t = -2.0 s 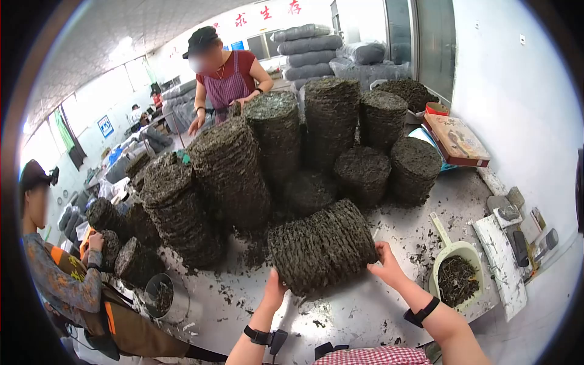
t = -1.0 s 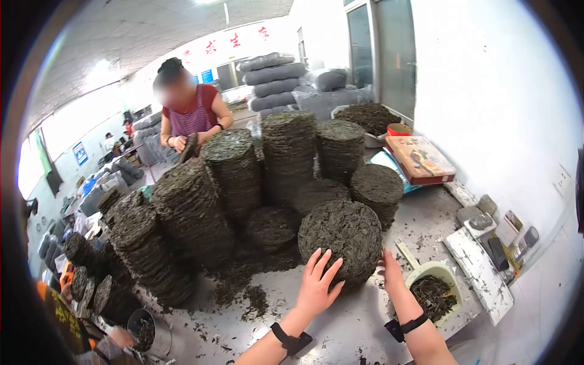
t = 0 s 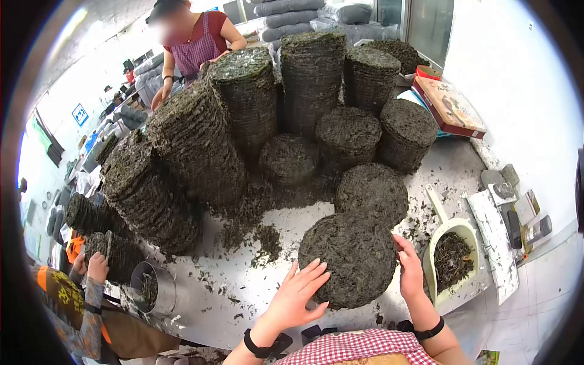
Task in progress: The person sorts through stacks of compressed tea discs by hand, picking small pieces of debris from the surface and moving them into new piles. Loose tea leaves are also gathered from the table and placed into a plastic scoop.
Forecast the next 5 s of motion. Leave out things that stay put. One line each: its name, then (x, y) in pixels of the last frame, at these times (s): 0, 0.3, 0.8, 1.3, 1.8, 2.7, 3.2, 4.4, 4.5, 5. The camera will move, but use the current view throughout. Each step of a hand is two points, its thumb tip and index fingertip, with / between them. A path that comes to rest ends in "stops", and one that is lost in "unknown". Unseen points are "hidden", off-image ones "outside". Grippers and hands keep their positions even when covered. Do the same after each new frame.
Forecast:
stack of dark tea discs: (348, 260) (349, 259) (349, 260) (348, 259) (349, 261) (357, 278) (350, 264) (351, 262) (351, 264) (345, 266)
pile of dark tea discs: hidden hidden (252, 239) (261, 266) stops
dark round tea disc: hidden hidden hidden hidden hidden (339, 242) (260, 265) hidden hidden hidden
left hand: (323, 303)/(326, 272) (322, 300)/(335, 276) (226, 264)/(230, 261) (342, 308)/(340, 272) (226, 267)/(226, 261) (318, 282)/(320, 265) (314, 303)/(305, 273) (335, 302)/(348, 278) (330, 300)/(343, 275) (310, 308)/(309, 273)
right hand: (402, 254)/(394, 238) (388, 273)/(389, 239) (386, 264)/(395, 234) (399, 262)/(396, 232) (379, 268)/(388, 234) (393, 258)/(392, 235) (401, 260)/(393, 239) (399, 262)/(395, 246) (397, 260)/(395, 243) (395, 263)/(389, 251)

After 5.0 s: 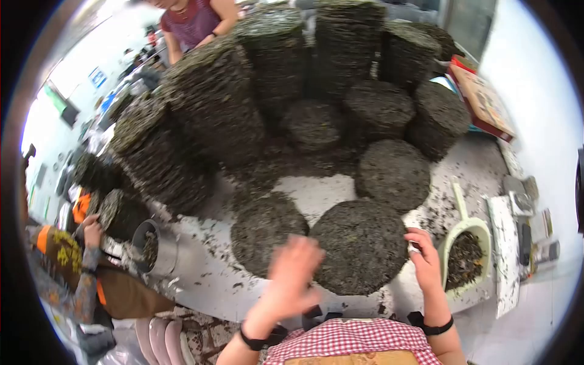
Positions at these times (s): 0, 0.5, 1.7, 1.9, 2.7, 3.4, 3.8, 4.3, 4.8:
stack of dark tea discs: (359, 247) (357, 249) (360, 245) (360, 245) (365, 244) (366, 246) (398, 239) (390, 240) (365, 267)
left hand: (315, 289)/(321, 250) (324, 286)/(335, 260) (356, 291)/(358, 261) (358, 291)/(362, 264) (366, 294)/(370, 268) (308, 250)/(316, 232) (365, 283)/(370, 246) (236, 236)/(235, 244) (321, 270)/(329, 246)
right hand: (411, 254)/(407, 239) (401, 252)/(409, 231) (471, 253)/(472, 252) (461, 258)/(460, 246) (404, 245)/(409, 242) (405, 252)/(412, 238) (410, 259)/(412, 234) (401, 259)/(404, 242) (412, 248)/(410, 226)

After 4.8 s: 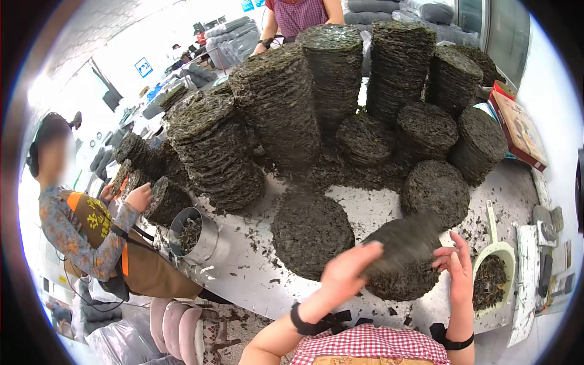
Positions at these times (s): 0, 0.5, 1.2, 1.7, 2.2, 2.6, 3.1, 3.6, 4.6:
stack of dark tea discs: (403, 274) (400, 259) stops
pile of dark tea discs: (312, 235) (312, 235) (312, 235) (312, 237) (303, 238) (294, 238) (292, 232) (330, 230) (330, 230)
dark round tea disc: (401, 244) (314, 233) hidden hidden hidden hidden hidden hidden hidden
left hand: (365, 271)/(377, 248) (386, 303)/(395, 266) (375, 293)/(386, 271) (312, 271)/(293, 235) unknown
right hand: (448, 258)/(448, 239) (438, 268)/(443, 256) (455, 260)/(458, 246) (321, 251)/(320, 246) (319, 245)/(321, 243) (325, 226)/(327, 224) (387, 243)/(389, 241) (469, 279)/(473, 277) (439, 268)/(442, 253)

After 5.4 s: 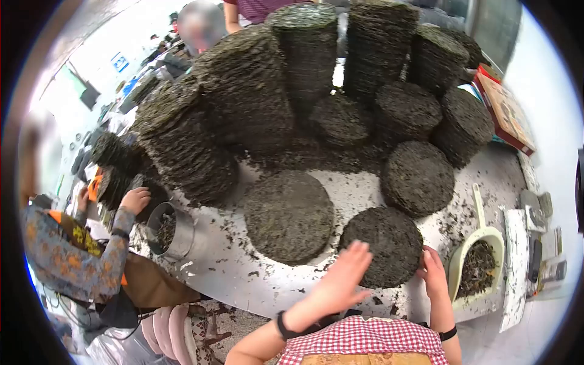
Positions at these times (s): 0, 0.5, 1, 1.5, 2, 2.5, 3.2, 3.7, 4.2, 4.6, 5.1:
stack of dark tea discs: (381, 247) (386, 243) (398, 226) (402, 225) (402, 224) (397, 226) (407, 222) (415, 232) (403, 226) (406, 230) (413, 219)
dark round tea disc: hidden hidden (302, 186) (286, 198) hidden hidden hidden hidden hidden hidden hidden
dark round tea disc: hidden hidden hidden hidden hidden hidden hidden (409, 201) (291, 201) hidden hidden
left hand: (368, 290)/(368, 253) (376, 293)/(384, 255) (288, 235)/(284, 209) (314, 239)/(311, 212) (390, 281)/(412, 249) (276, 224)/(248, 196) (397, 274)/(415, 234) (366, 243)/(381, 212) (345, 253)/(338, 215) (397, 276)/(409, 242) (219, 210)/(214, 188)
right hand: (426, 253)/(423, 247) (416, 260)/(404, 239) (433, 251)/(415, 226) (431, 260)/(417, 233) (423, 270)/(415, 230) (428, 265)/(410, 233) (420, 264)/(419, 229) (431, 254)/(426, 226) (437, 255)/(418, 234) (411, 275)/(418, 229) (441, 249)/(432, 228)

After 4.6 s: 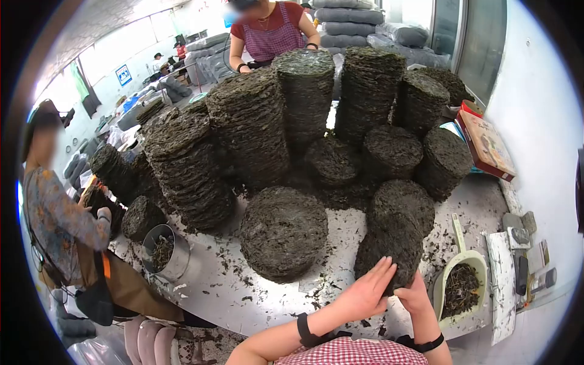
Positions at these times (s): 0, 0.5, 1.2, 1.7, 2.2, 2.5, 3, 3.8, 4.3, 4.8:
stack of dark tea discs: (389, 255) (395, 247) (296, 204) hidden hidden hidden hidden hidden hidden hidden
short stack of dark tea discs: (401, 206) (401, 206) (401, 206) (401, 206) (401, 206) (401, 206) (401, 206) (378, 248) (387, 261) (396, 271)
pile of dark tea discs: (283, 234) (283, 234) (283, 234) (324, 242) (309, 240) (306, 246) (231, 226) (240, 219) stops
left hand: (382, 295)/(392, 264) (226, 233)/(222, 214) (236, 256)/(231, 247) (288, 249)/(272, 230) (283, 269)/(264, 246) (287, 284)/(262, 255) (257, 250)/(238, 221) (387, 297)/(387, 264) (383, 299)/(388, 273) (308, 255)/(289, 236)
right hand: (394, 292)/(400, 255) (422, 271)/(413, 254) (334, 245)/(309, 223) (359, 261)/(367, 239) (348, 270)/(351, 234) (332, 279)/(341, 250) (305, 299)/(300, 290) (402, 283)/(410, 266) (422, 278)/(414, 267) (423, 292)/(415, 282)

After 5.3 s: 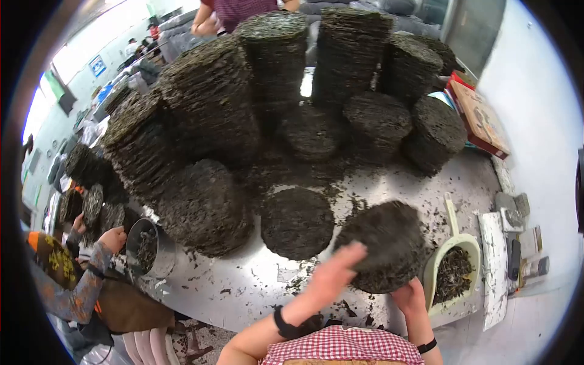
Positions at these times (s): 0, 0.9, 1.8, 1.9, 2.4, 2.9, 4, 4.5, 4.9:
short stack of dark tea discs: (385, 253) (390, 253) (391, 253) (388, 252) (387, 250) (397, 248) (399, 247) (398, 240) (397, 235)
left hand: (354, 273)/(361, 251) (382, 300)/(393, 269) (391, 303)/(402, 269) (385, 295)/(395, 267) (380, 300)/(386, 257) (323, 243)/(321, 223) (289, 223)/(273, 202) (337, 248)/(343, 233) (332, 266)/(352, 243)
right hand: (410, 278)/(400, 260) (419, 284)/(410, 265) (415, 290)/(409, 265) (412, 287)/(406, 263) (412, 284)/(405, 258) (415, 284)/(410, 256) (420, 287)/(411, 255) (412, 276)/(408, 246) (429, 259)/(420, 240)

